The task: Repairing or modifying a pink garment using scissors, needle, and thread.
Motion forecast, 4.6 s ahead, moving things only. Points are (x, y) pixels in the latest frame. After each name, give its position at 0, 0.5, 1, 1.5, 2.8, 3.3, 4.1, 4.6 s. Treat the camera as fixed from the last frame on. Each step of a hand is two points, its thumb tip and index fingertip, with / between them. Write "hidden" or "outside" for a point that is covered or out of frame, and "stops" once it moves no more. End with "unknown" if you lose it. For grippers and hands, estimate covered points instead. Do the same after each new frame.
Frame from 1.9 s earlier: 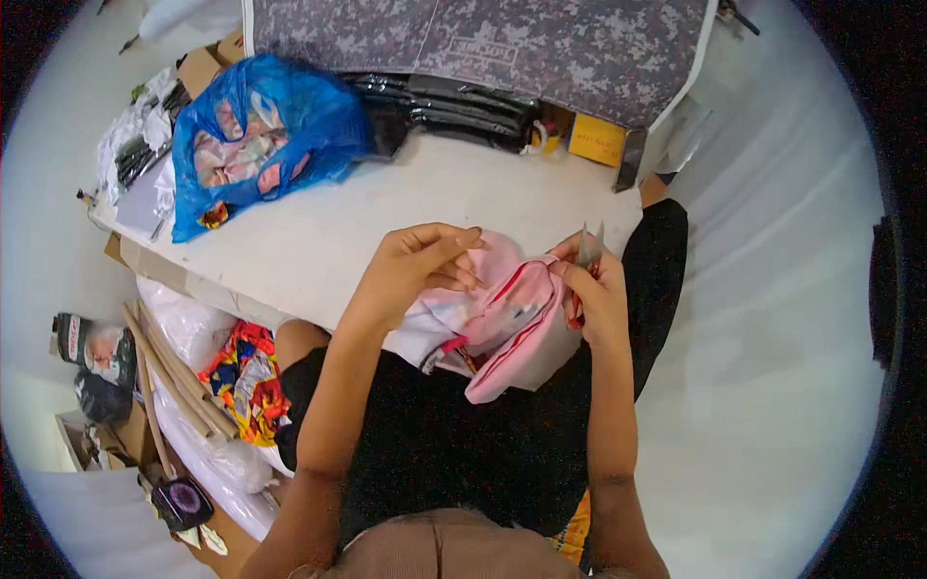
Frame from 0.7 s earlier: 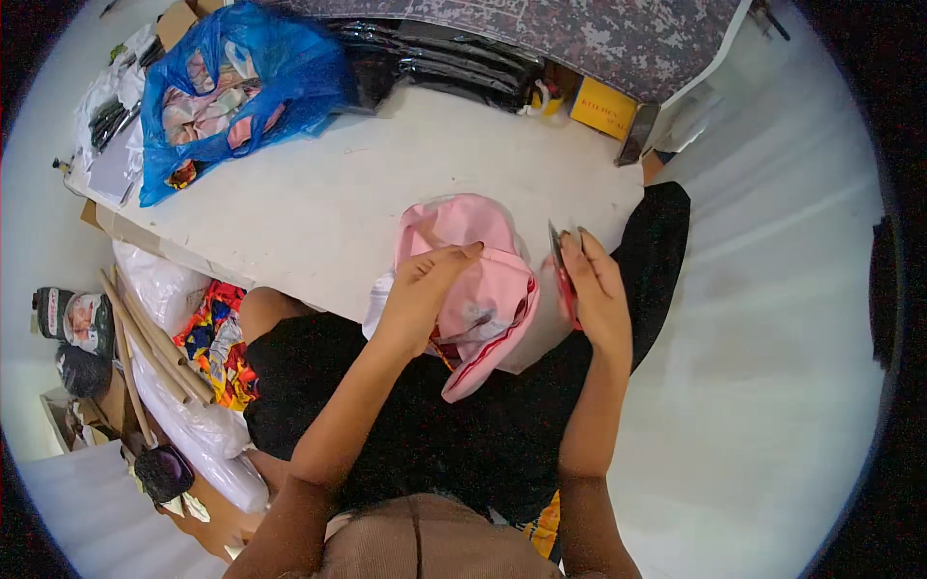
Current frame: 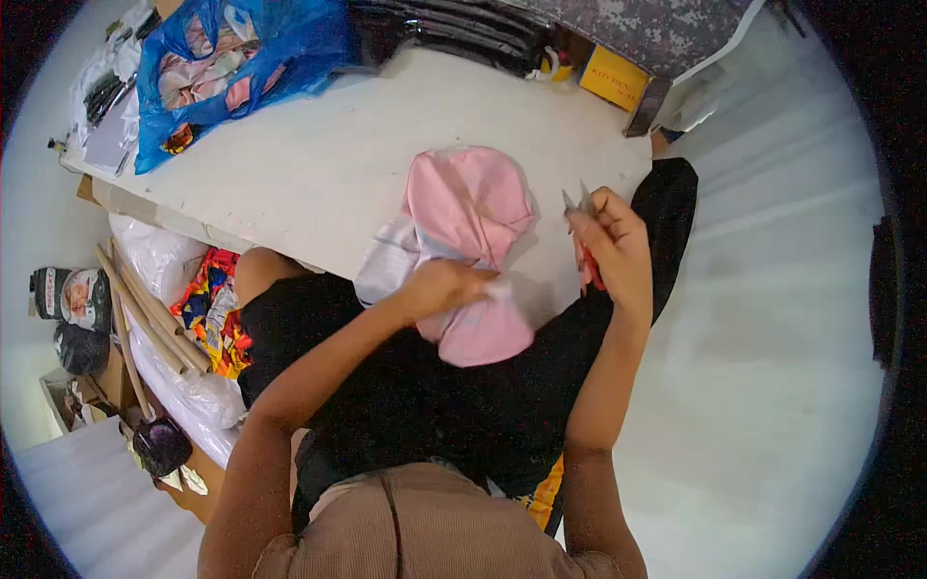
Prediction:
pink patterned garment: (458, 252) (461, 247) (499, 257) (505, 253) (502, 258) stops
red-handled thread snips: (584, 239) (526, 218) (580, 217) (606, 218) (550, 252) stops
left hand: (477, 305)/(488, 271) (488, 204)/(508, 189) (460, 198)/(498, 199) (471, 221)/(485, 226) (474, 237)/(486, 204) (476, 242)/(492, 212) (475, 254)/(494, 205) (476, 259)/(491, 209)
right hand: (566, 218)/(584, 225) (483, 232)/(513, 180) (550, 222)/(559, 222) (570, 217)/(578, 212) (523, 249)/(541, 275) (520, 251)/(545, 267) (522, 259)/(546, 261) (517, 264)/(538, 265)

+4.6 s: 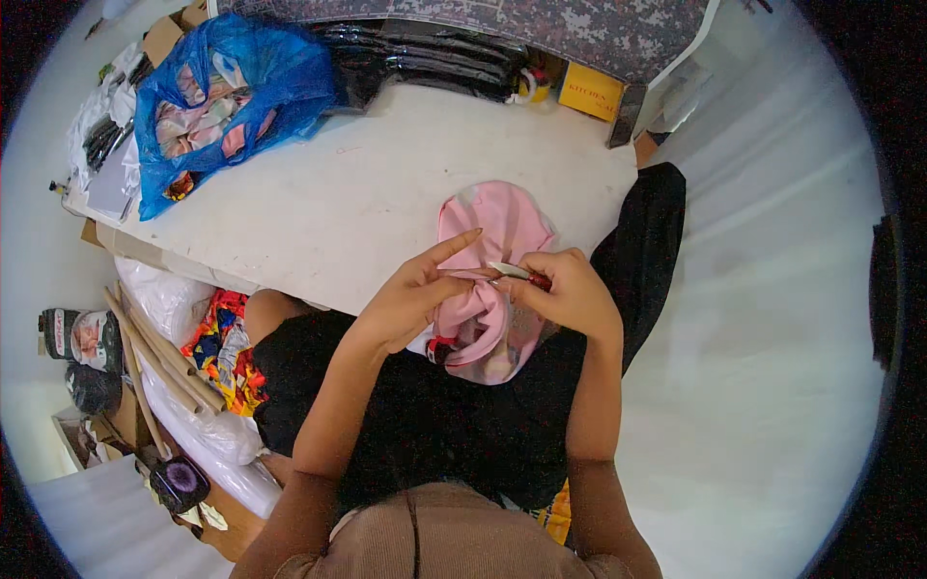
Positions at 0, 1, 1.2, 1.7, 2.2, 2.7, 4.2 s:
red-handled thread snips: (533, 278) (556, 255) (527, 271) (538, 256) (515, 265) (543, 259) (539, 268)
left hand: (466, 287)/(477, 238) (470, 278)/(479, 262) (474, 273)/(482, 250) (461, 266)/(465, 234) (464, 259)/(467, 226) (474, 263)/(469, 230) (472, 273)/(479, 270)
right hand: (506, 288)/(527, 286) (513, 271)/(527, 270) (499, 280)/(512, 275) (505, 260)/(507, 263) (480, 279)/(487, 278) (499, 260)/(505, 275) (503, 270)/(509, 262)

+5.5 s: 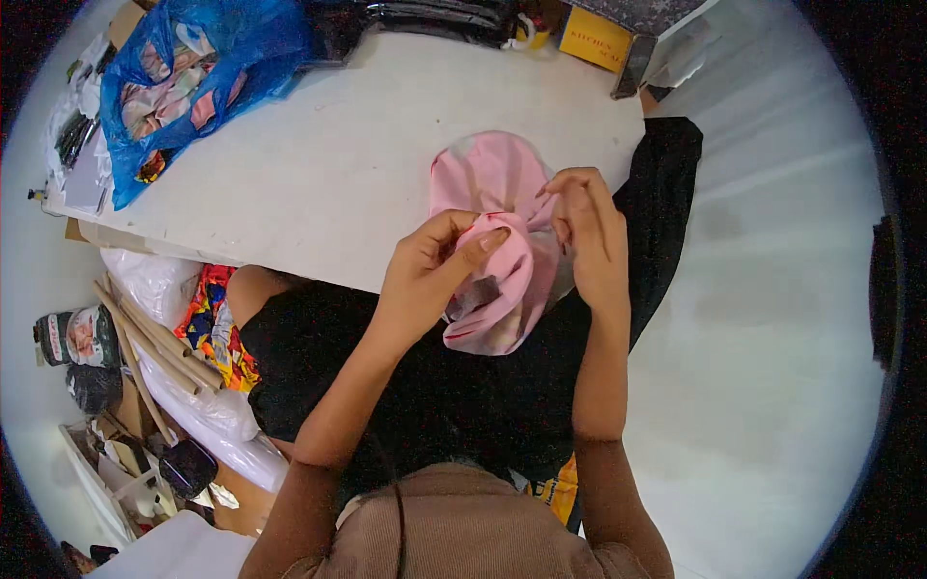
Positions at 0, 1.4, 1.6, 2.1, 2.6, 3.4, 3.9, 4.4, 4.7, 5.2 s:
red-handled thread snips: (562, 234) (549, 229) (552, 225) (598, 245) (553, 270) (551, 300) (538, 300) (548, 302) (554, 303) (574, 289)
left hand: (488, 237)/(491, 238) (486, 249)/(489, 227) (487, 250)/(492, 230) (490, 245)/(500, 233) (486, 250)/(492, 244) (481, 234)/(490, 233) (470, 224)/(487, 230) (475, 229)/(478, 239) (490, 250)/(494, 252) (480, 246)/(489, 258)
right hand: (557, 194)/(554, 199) (538, 203)/(545, 182) (536, 201)/(541, 186) (594, 183)/(577, 181) (527, 230)/(525, 217) (525, 232)/(519, 239) (517, 232)/(509, 235) (515, 229)/(514, 239) (515, 246)/(511, 257) (572, 224)/(555, 230)

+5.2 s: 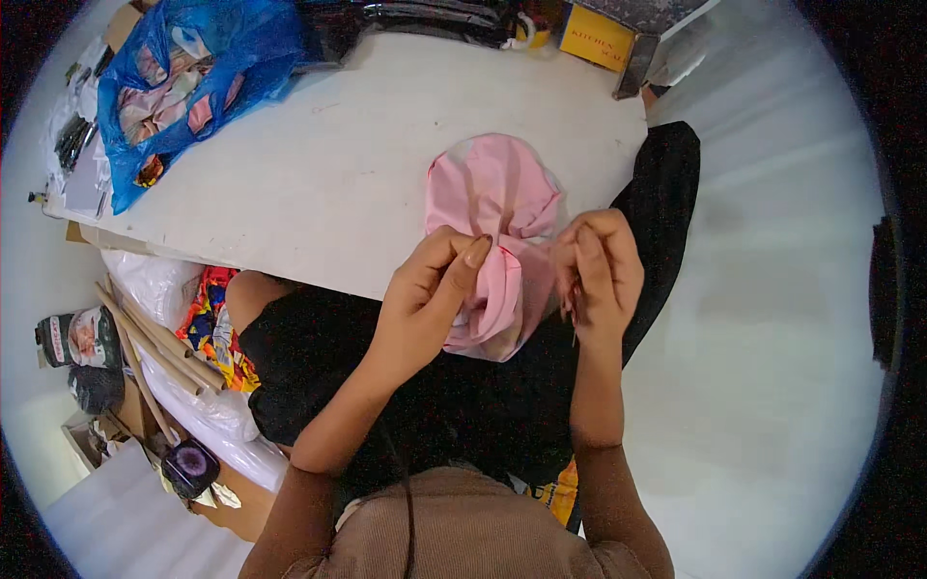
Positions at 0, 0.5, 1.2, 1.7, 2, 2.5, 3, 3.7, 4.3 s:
red-handled thread snips: (571, 301) (530, 331) (523, 317) (514, 294) (534, 291) (568, 287) (539, 269) (541, 256) (561, 273)
left hand: (475, 256)/(484, 268) (485, 262)/(492, 260) (468, 251)/(472, 254) (475, 251)/(473, 244) (482, 249)/(476, 255) (477, 249)/(471, 255) (481, 243)/(474, 252) stops
right hand: (570, 234)/(552, 240) (512, 264)/(515, 254) (504, 257)/(503, 245) (522, 238)/(527, 244) (524, 251)/(534, 260) (554, 229)/(555, 237) (550, 211)/(554, 233) (556, 205)/(562, 229) (550, 214)/(544, 232)

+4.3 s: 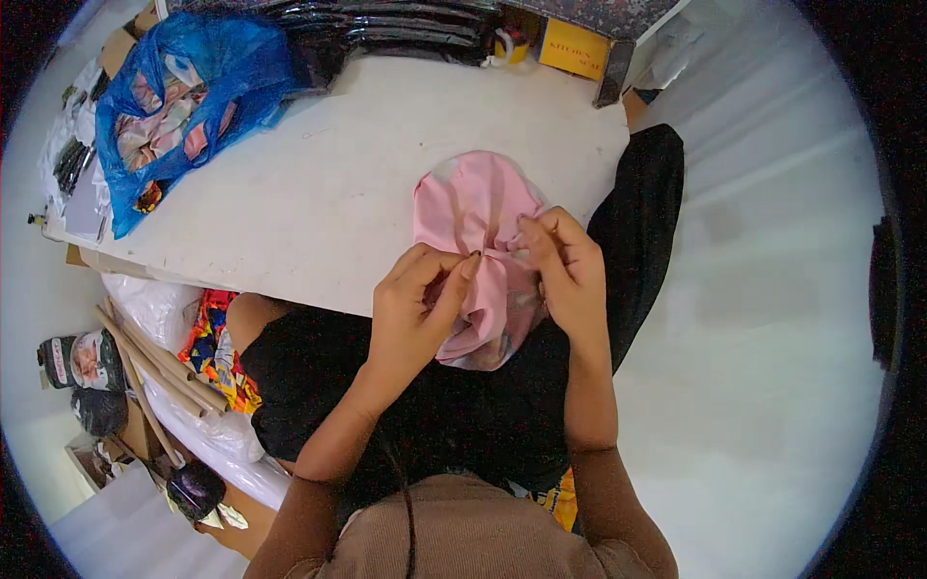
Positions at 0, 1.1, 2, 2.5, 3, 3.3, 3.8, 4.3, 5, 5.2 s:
pink patterned garment: (484, 261) (479, 260) (475, 262) (475, 260) (477, 261) (479, 262) (474, 266) (571, 240) (455, 255) (463, 259)
red-handled thread snips: (542, 287) (535, 322) (528, 323) (512, 321) (519, 314) (544, 303) (525, 352) (740, 235) (624, 230) (627, 235)
left hand: (469, 264)/(463, 271) (450, 257)/(456, 255) (444, 256)/(455, 253) (450, 259)/(463, 259) (456, 264)/(464, 278) (453, 263)/(462, 275) (457, 258)/(465, 236) (412, 224)/(414, 177) (512, 220)/(515, 177) (512, 219)/(523, 206)
right hand: (529, 230)/(524, 248) (506, 252)/(499, 238) (501, 260)/(495, 245) (483, 263)/(485, 251) (513, 242)/(513, 251) (544, 234)/(535, 251) (472, 307)/(481, 293) (727, 134)/(702, 105) (599, 164)/(574, 137) (611, 168)/(588, 144)

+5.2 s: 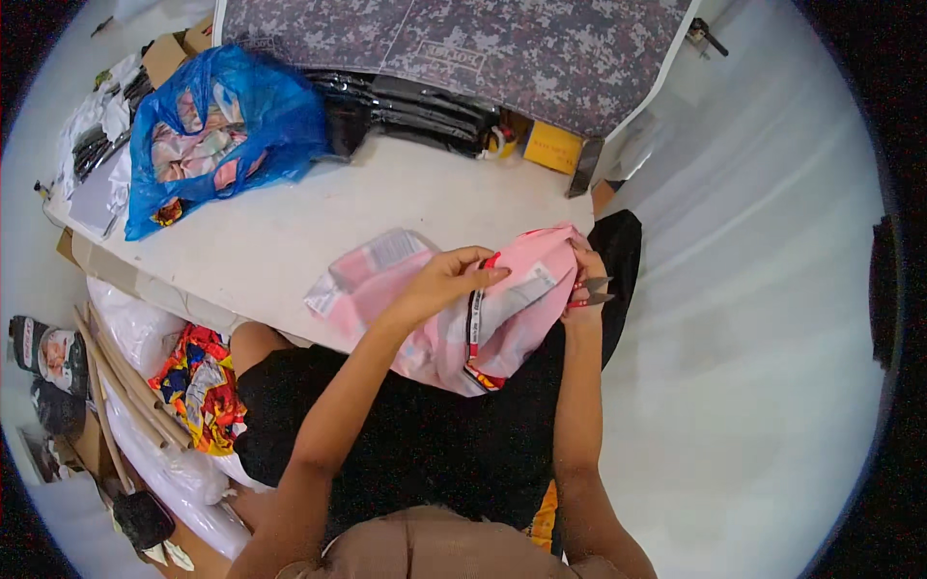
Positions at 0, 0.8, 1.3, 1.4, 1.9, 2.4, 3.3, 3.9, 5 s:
pink patterned garment: (456, 307) (427, 306) (428, 308) (429, 308) (428, 309) (428, 309) (418, 304) stops
red-handled thread snips: (585, 292) (508, 315) (539, 308) (513, 314) (554, 316) (578, 298) (535, 316) (542, 319) (544, 320)
left hand: (498, 275)/(505, 268) (488, 284)/(492, 270) (487, 282)/(492, 272) (486, 283)/(490, 270) (493, 286)/(497, 272) (483, 267)/(483, 263) (485, 284)/(489, 234) (481, 291)/(499, 242) (483, 285)/(498, 238)
right hand: (574, 241)/(558, 224) (504, 266)/(518, 267) (546, 258)/(553, 273) (514, 263)/(530, 276) (560, 251)/(551, 284) (615, 256)/(592, 276) (526, 275)/(527, 283) (531, 275)/(528, 289) (531, 281)/(531, 293)

